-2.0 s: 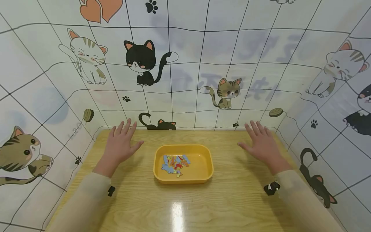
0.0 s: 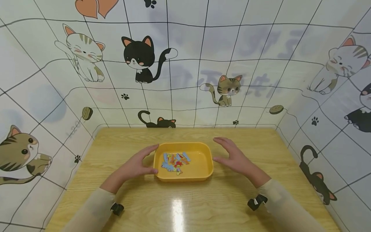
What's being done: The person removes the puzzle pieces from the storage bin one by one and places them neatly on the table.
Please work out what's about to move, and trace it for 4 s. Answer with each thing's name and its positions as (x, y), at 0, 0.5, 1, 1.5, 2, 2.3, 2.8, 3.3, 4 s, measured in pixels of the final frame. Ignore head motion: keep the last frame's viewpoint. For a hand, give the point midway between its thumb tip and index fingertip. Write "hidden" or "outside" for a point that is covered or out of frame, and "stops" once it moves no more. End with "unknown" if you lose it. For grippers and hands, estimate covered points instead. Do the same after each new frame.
narrow light blue puzzle piece: (187, 157) (187, 157) (187, 157) (187, 157) (187, 156) (187, 158) (188, 159) (193, 155) (206, 145)
right hand: (216, 149) (205, 150) (191, 157) (189, 155) (189, 158) (190, 158) (191, 160) (195, 156) (209, 145)

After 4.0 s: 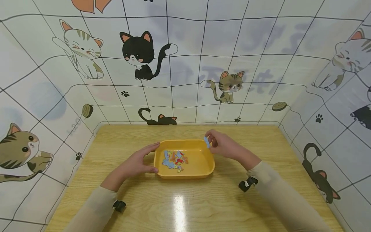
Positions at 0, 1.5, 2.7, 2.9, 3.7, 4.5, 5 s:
narrow light blue puzzle piece: (207, 142) (218, 148) hidden hidden (217, 148) stops
right hand: (210, 143) (220, 149) (202, 149) (195, 153) (179, 166) stops

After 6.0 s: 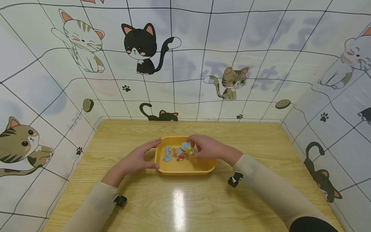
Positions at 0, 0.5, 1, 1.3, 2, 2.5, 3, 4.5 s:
blue and yellow puzzle piece: (188, 147) (197, 143) (212, 138) (220, 137) (228, 141) (228, 145) stops
right hand: (192, 148) (201, 145) (215, 139) (223, 139) (231, 142) (231, 146) stops

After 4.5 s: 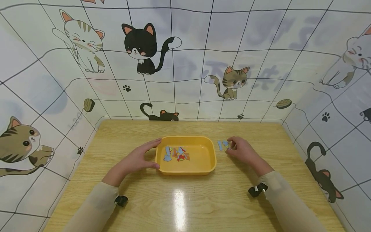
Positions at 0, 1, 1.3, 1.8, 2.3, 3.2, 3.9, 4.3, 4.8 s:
orange-brown puzzle piece: (187, 157) (187, 157) (187, 157) (187, 157) (187, 156) (188, 155) (188, 155) (189, 154) (195, 151)
right hand: (229, 146) (207, 146) (197, 151) (190, 155) (188, 157) (188, 159) (190, 159) (189, 155) (195, 152)

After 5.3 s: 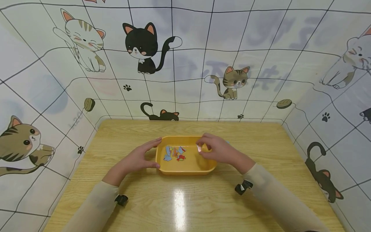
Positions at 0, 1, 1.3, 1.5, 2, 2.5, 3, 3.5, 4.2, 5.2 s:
orange-brown puzzle piece: (200, 149) (222, 141) (227, 141) (230, 141) (234, 144) stops
right hand: (200, 150) (222, 143) (227, 143) (231, 143) (235, 144) (235, 145) (233, 146) (233, 146) (232, 143) (195, 154)

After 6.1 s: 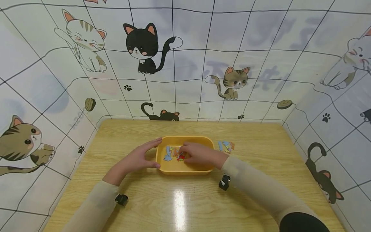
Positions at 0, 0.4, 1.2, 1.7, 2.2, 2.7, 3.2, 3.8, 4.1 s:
red puzzle piece: (182, 157) (182, 157) (182, 157) (186, 151) (191, 147) (196, 146) (207, 142) (223, 141) (230, 141)
right hand: (184, 159) (183, 159) (185, 159) (189, 153) (193, 150) (198, 148) (209, 146) (224, 143) (232, 143)

